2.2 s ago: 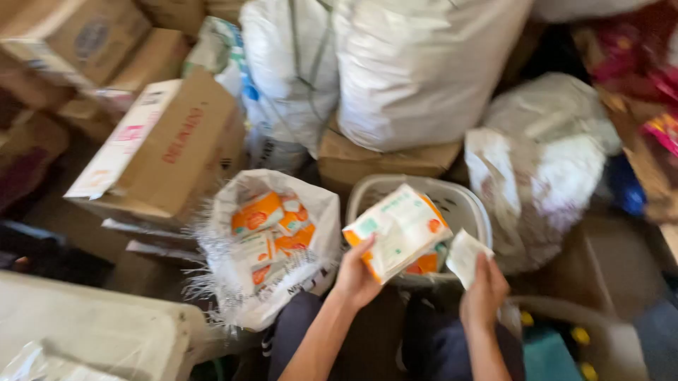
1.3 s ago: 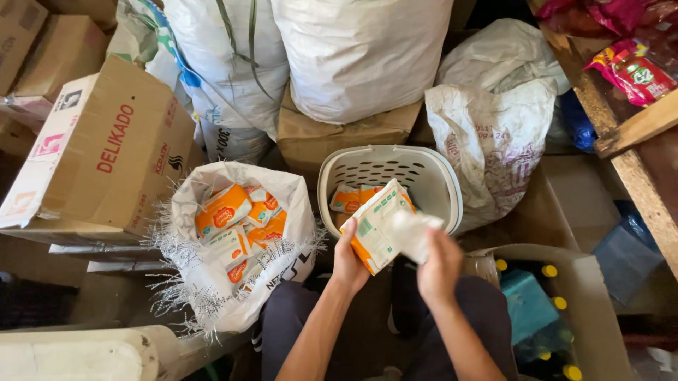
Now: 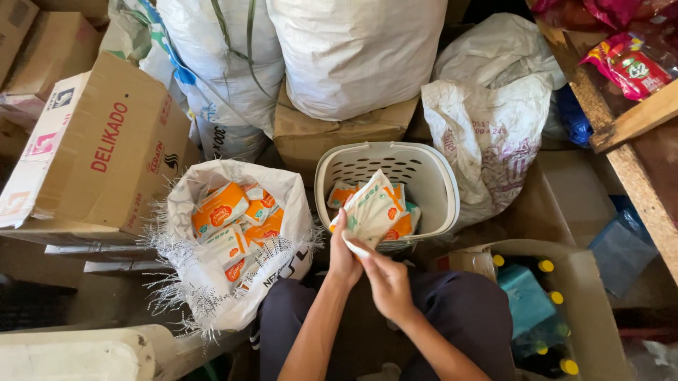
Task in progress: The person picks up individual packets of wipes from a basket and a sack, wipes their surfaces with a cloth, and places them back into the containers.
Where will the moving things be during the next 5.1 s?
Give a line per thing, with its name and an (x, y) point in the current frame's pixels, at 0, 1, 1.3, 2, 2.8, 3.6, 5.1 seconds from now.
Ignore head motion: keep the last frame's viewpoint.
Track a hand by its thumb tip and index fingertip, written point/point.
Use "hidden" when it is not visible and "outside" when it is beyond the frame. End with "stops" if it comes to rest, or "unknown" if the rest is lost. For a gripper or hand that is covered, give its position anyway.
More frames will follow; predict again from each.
small white cloth: (356, 247) (411, 195) (356, 243) (352, 234) (367, 244) (372, 246) (419, 228)
orange and white wipes packet: (371, 211) (380, 234) (373, 234) (383, 231) (381, 232) (390, 243) (389, 223)
left hand: (343, 208)/(372, 200) (361, 214)/(381, 216) (338, 211)/(376, 211) (334, 216)/(383, 215) (362, 218)/(383, 234) (360, 220)/(385, 226) (398, 251)/(366, 213)
right hand: (364, 258)/(351, 243) (416, 211)/(409, 205) (360, 246)/(351, 237) (362, 244)/(350, 236) (374, 256)/(367, 240) (374, 243)/(361, 232) (409, 227)/(400, 226)

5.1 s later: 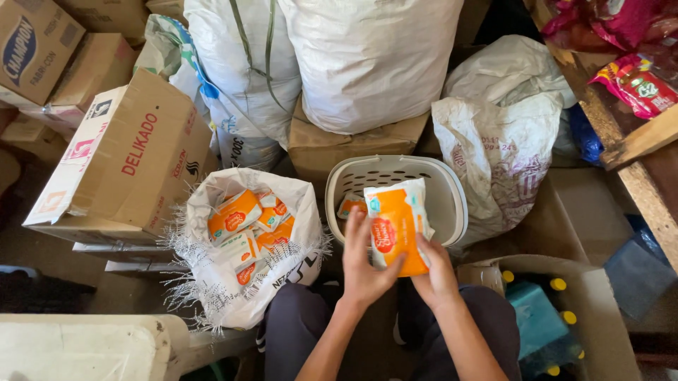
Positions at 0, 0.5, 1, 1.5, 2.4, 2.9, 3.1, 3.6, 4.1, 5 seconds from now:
small white cloth: (427, 233) (430, 235) (349, 244) (399, 214) (386, 236) (395, 218) (342, 222) (367, 295) (320, 278) (352, 267)
orange and white wipes packet: (397, 226) (374, 235) (384, 234) (389, 257) (360, 241) (361, 244) (362, 250) (353, 248) (324, 240) (332, 239)
left hand: (405, 253)/(374, 214) (351, 221)/(376, 218) (355, 230)/(371, 245) (373, 230)/(401, 237) (315, 219)/(361, 209) (329, 218)/(369, 212) (344, 223)/(361, 210) (313, 219)/(363, 215) (298, 225)/(328, 211) (301, 212)/(333, 206)
right hand: (417, 231)/(408, 230) (447, 226)/(437, 223) (358, 262)/(349, 238) (402, 227)/(397, 211) (371, 257)/(355, 241) (404, 233)/(394, 214) (349, 239)/(339, 217) (383, 298)/(364, 300) (326, 287)/(311, 277) (357, 273)/(339, 269)

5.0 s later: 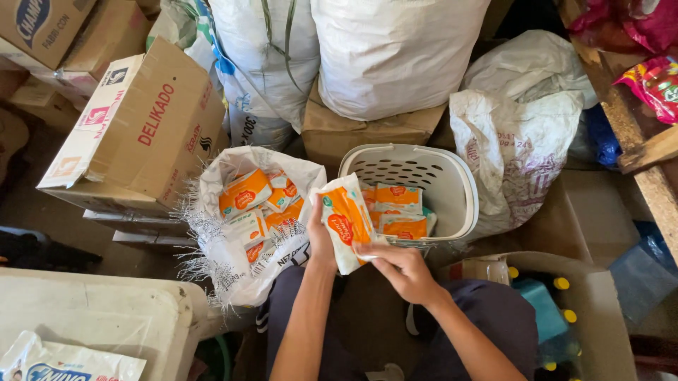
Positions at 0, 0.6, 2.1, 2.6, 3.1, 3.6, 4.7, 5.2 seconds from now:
small white cloth: (368, 251) (402, 216) (404, 230) (362, 250) (459, 284) (470, 243) (440, 224) (436, 227)
orange and white wipes packet: (347, 222) (380, 235) (365, 213) (362, 210) (359, 170) (395, 197) (396, 203) (396, 203)
orange and white wipes packet: (245, 194) (245, 194) (245, 194) (245, 194) (245, 194) (245, 194) (244, 192) (260, 168)
left hand: (319, 193)/(350, 190) (384, 206)/(364, 200) (360, 204)/(361, 200) (327, 200)/(352, 193) (363, 187)/(359, 166) (406, 229)/(394, 220) (254, 198)/(250, 193) (247, 167)/(254, 169)
right hand: (372, 257)/(355, 253) (401, 214)/(390, 213) (410, 236)/(397, 226) (367, 260)/(354, 252) (450, 271)/(443, 272) (471, 231)/(467, 237) (444, 212)/(461, 227) (441, 215)/(456, 230)

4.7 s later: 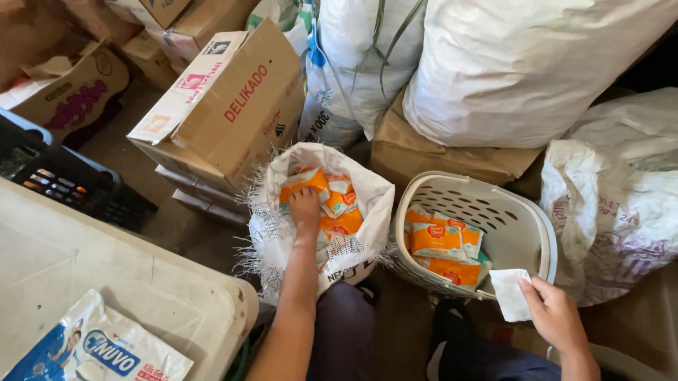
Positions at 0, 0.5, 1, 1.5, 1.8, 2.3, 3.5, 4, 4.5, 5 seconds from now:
small white cloth: (512, 293) (506, 295) (486, 298) (465, 290) (461, 270) hidden (539, 283) (467, 299) (431, 302) (507, 264)
orange and white wipes packet: (304, 186) (339, 181) (401, 261) (427, 297) (437, 308) (451, 277) (470, 300) (451, 284) (459, 284) (459, 298)
left hand: (312, 195)/(309, 189) (327, 174)/(332, 177) (402, 226)/(418, 240) (437, 270)/(440, 272) (439, 267)/(447, 277) (422, 255)/(449, 261) (418, 244)/(477, 264) (402, 230)/(469, 249) (421, 242)/(464, 263) (433, 251)/(474, 265)
right hand: (521, 282)/(537, 305) (517, 285)/(530, 307) (498, 300)/(496, 290) (466, 304)/(466, 282) (453, 307)/(458, 282) (447, 316)/(443, 290) (541, 304)/(524, 295) (484, 303)/(469, 292) (438, 309)/(434, 279) (499, 287)/(500, 265)

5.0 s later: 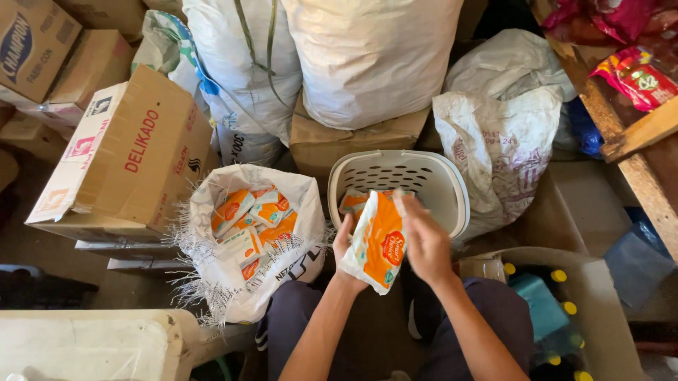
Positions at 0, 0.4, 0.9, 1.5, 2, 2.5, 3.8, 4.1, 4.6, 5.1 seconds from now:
small white cloth: (404, 199) (417, 201) (412, 204) (407, 224) (410, 237) (394, 211) (343, 225) (340, 227) (336, 229) (350, 234)
orange and white wipes packet: (376, 241) (379, 238) (381, 238) (367, 231) (380, 234) (378, 238) (371, 215) (366, 226) (365, 216) (368, 215)
left hand: (347, 213)/(388, 213) (364, 217)/(383, 218) (366, 219)/(384, 220) (332, 212)/(363, 203) (392, 222)/(377, 223) (388, 228)/(390, 220) (317, 208)/(360, 199) (326, 207)/(360, 192) (310, 209)/(350, 198) (329, 208)/(363, 199)
right hand: (405, 220)/(399, 202) (424, 210)/(418, 194) (417, 213)/(410, 200) (417, 217)/(409, 215) (409, 215)/(400, 213) (394, 226)/(386, 209) (341, 261)/(339, 212) (366, 233)/(373, 192) (334, 266)/(333, 213) (350, 278)/(348, 225)

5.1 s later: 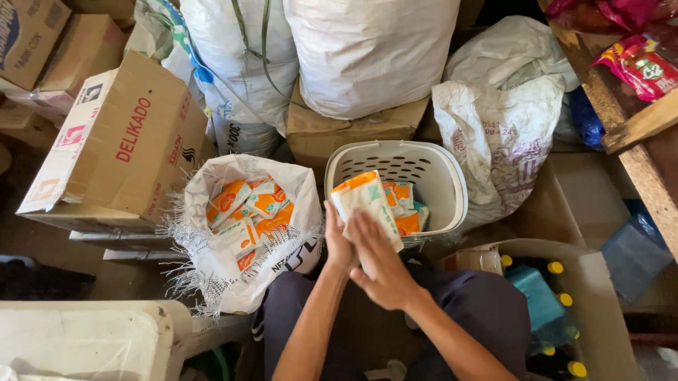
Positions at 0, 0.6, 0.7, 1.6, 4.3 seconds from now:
small white cloth: (349, 230) (349, 241) (340, 243) (450, 208) (460, 199)
orange and white wipes packet: (367, 211) (353, 207) (354, 208) (328, 196) (400, 216)
orange and white wipes packet: (228, 202) (228, 202) (228, 202) (228, 202) (252, 169)
left hand: (328, 203)/(362, 194) (301, 215)/(343, 189) (298, 212)/(342, 189) (336, 204)/(327, 187) (254, 183)/(255, 196)
right hand: (348, 274)/(347, 220) (352, 287)/(350, 230) (343, 302)/(338, 237) (464, 194)/(457, 192) (469, 206)/(472, 194)

